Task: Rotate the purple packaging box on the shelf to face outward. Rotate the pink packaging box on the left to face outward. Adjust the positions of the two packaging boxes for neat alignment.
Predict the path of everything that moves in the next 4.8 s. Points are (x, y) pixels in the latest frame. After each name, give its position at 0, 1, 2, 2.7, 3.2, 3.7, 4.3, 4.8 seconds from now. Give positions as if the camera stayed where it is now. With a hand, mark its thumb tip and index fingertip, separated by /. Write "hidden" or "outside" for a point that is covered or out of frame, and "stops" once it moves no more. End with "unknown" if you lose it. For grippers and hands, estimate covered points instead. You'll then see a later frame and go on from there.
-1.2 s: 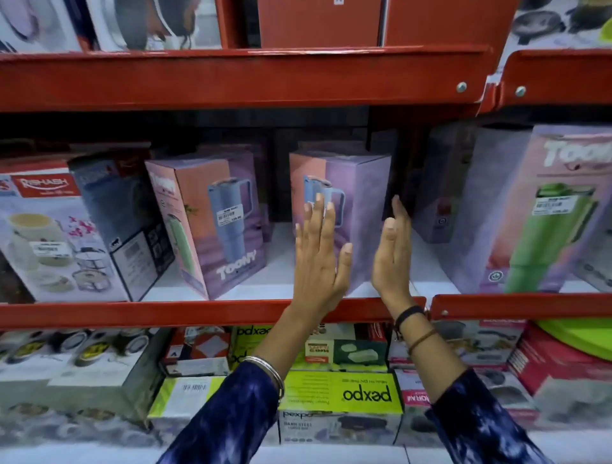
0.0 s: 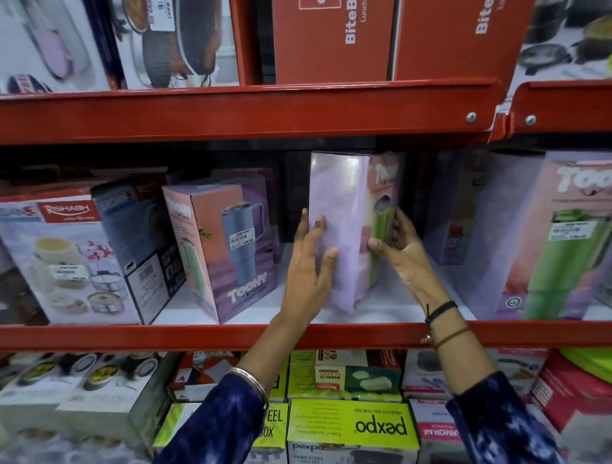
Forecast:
pink and purple Toony tumbler box: (223, 247) (223, 247) (224, 239) (218, 230) (221, 243) (215, 253) (210, 258) (210, 258)
left hand: (335, 246)/(322, 215) (277, 268)/(269, 236) (184, 246)/(195, 233) (139, 228)/(178, 212) (147, 252)/(174, 231) (129, 266)/(169, 240) (125, 285)/(157, 259) (289, 260)/(298, 240)
right hand: (367, 244)/(389, 209) (353, 248)/(362, 235) (201, 278)/(249, 246) (240, 252)/(265, 214) (249, 260)/(265, 240) (284, 258)/(270, 260) (289, 276)/(272, 268) (425, 262)/(406, 251)

